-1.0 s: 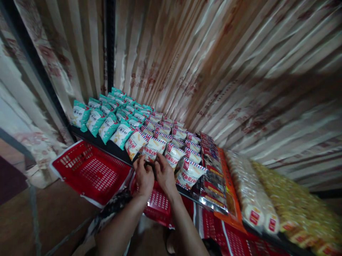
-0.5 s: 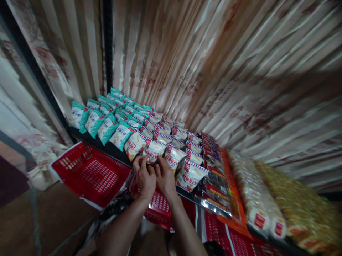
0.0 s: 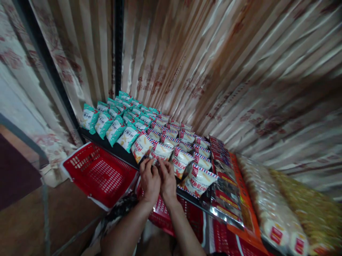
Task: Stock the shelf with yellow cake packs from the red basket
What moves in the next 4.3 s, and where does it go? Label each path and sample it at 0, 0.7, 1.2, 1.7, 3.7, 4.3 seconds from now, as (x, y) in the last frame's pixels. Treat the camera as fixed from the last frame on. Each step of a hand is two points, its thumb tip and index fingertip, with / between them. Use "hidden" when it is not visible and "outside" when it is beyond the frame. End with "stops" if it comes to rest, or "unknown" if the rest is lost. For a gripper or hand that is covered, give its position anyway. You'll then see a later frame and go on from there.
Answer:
yellow cake pack with striped edge: (161, 153) (158, 153) (158, 152) (158, 152) (153, 155) (153, 155)
left hand: (152, 168)/(153, 160) (141, 166)/(142, 157) (141, 163)/(141, 153) (142, 164)/(141, 151) unknown

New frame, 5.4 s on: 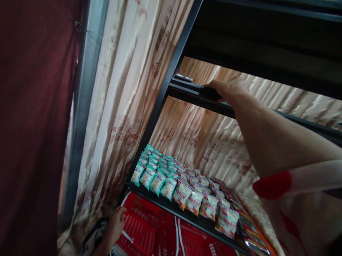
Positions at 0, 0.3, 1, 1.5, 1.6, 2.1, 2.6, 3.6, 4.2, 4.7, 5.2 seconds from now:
smartphone in a light case: (223, 86) (225, 85) (185, 213) (173, 224) (171, 224) (164, 232) (165, 236) (167, 243) (168, 249) (168, 242) (167, 235)
left hand: (120, 216)/(126, 213) (119, 215)/(125, 214) (174, 225)/(175, 210) (166, 225)/(180, 225) (162, 225)/(177, 223) (155, 228)/(171, 229) (156, 230)/(171, 230) (156, 233)/(176, 237) (158, 238)/(176, 241) (157, 234)/(175, 234) (155, 228)/(174, 229)

